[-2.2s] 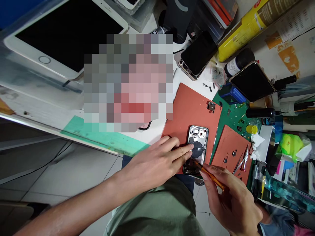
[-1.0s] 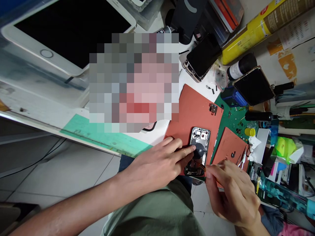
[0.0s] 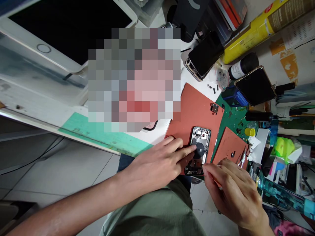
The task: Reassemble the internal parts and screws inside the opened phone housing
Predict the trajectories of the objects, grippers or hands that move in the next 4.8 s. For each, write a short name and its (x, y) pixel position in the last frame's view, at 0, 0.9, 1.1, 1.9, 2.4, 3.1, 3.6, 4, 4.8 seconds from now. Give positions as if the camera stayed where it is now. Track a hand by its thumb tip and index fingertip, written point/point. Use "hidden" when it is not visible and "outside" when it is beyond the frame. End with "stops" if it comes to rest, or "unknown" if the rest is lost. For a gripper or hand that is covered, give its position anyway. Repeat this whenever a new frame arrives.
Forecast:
small orange-handled brush: (216, 180) (217, 177) (231, 157) (223, 140) (219, 140) (217, 138) stops
left hand: (181, 165)/(184, 160) (181, 164)/(191, 155) (184, 163)/(193, 152) (182, 161)/(186, 154) (182, 163)/(192, 150) stops
right hand: (211, 173)/(203, 168) (212, 173)/(208, 169) (227, 156)/(233, 154) (215, 134)/(217, 133) (209, 138)/(210, 135) (209, 138)/(209, 137) (213, 139)/(207, 140) (209, 137)/(205, 140) (212, 136)/(207, 142)

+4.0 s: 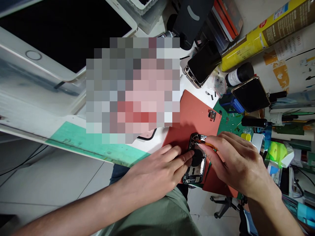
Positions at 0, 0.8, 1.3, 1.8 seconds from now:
right hand: (208, 146)/(205, 149) (211, 145)/(206, 151) (208, 141)/(206, 144) (209, 140)/(205, 142)

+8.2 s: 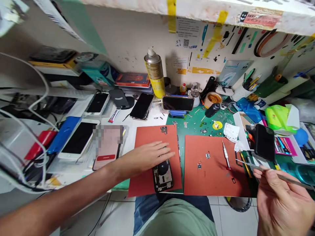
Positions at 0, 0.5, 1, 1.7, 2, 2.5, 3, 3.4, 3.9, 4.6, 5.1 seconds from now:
metal tweezers: (273, 174) (213, 194) (173, 180) (166, 188) (163, 185) (160, 181) (169, 176) (169, 176) (170, 175) (168, 173) (181, 176)
thin black phone part: (236, 158) (179, 180) (159, 177) hidden hidden hidden hidden hidden hidden hidden hidden
left hand: (156, 157)/(174, 156) (145, 179)/(157, 161) (152, 174)/(157, 160) (155, 167)/(159, 162) (153, 167)/(157, 162) (152, 167)/(156, 163) (153, 167)/(157, 161) (152, 166)/(157, 162) (152, 164)/(157, 165) (151, 164)/(157, 167) (157, 165)/(161, 163)
right hand: (267, 170)/(271, 170) (201, 191)/(203, 192) (169, 179)/(164, 183) (168, 183)/(157, 184) (164, 191)/(152, 194) (164, 191)/(155, 191) (173, 176)/(160, 178) (172, 176)/(160, 176) (172, 175)/(161, 175) (170, 174)/(160, 172) (181, 176)/(176, 174)

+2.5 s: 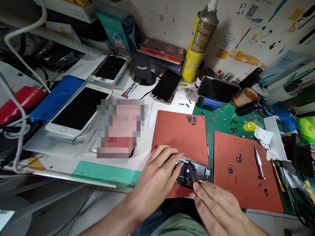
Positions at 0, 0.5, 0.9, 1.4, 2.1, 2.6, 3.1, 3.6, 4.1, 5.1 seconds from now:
metal tweezers: (194, 182) (213, 178) (213, 178) (213, 177) (214, 174) (232, 181) (217, 168) (208, 168) (234, 174) (225, 157)
left hand: (180, 162)/(186, 157) (180, 162)/(186, 156) (180, 160)/(186, 156) (181, 158)/(186, 160) (177, 158)/(185, 162) (184, 160)/(190, 159) (186, 159)/(192, 161) stops
right hand: (199, 196)/(192, 196) (213, 179)/(204, 179) (210, 177)/(205, 176) (210, 176)/(206, 175) (208, 174)/(207, 171) (224, 180)/(230, 178) (209, 166)/(203, 164) (203, 167)/(199, 167) (236, 168)/(224, 172) (219, 154)/(221, 163)

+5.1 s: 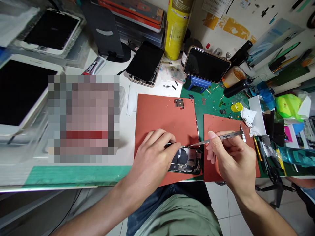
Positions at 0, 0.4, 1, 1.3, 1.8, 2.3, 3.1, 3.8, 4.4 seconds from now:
metal tweezers: (216, 139) (215, 143) (211, 174) (208, 175) (200, 176) (201, 177) (203, 179) (212, 190) (209, 188)
left hand: (175, 146)/(181, 148) (174, 146)/(182, 147) (174, 146)/(180, 149) (173, 147)/(181, 149) (176, 151)/(190, 155) (184, 154)/(189, 158) (203, 165)/(203, 185) (202, 164)/(206, 175) (203, 166)/(208, 175)
right hand: (210, 136)/(212, 145) (210, 145)/(210, 147) (214, 176)/(206, 175) (215, 184)/(204, 187) (214, 208)/(204, 197) (220, 215)/(205, 197) (216, 214)/(201, 195) (212, 184)/(200, 195) (210, 191)/(205, 208)

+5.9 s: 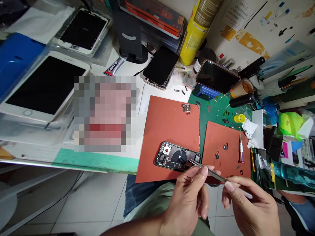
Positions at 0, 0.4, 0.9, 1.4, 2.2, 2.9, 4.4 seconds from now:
metal tweezers: (220, 178) (228, 164) (216, 156) (212, 167) (199, 188) (199, 182) (203, 179)
left hand: (206, 165)/(215, 170) (207, 178)/(215, 176) (205, 180)/(215, 180) (198, 173)/(207, 176) (194, 157)/(202, 173) (197, 159)/(203, 172) (198, 163)/(207, 171)
right hand: (225, 186)/(224, 181) (218, 165)/(220, 160) (208, 158)/(206, 155) (207, 165)/(199, 163) (213, 186)/(200, 190) (200, 192)/(198, 205) (210, 187)/(206, 197)

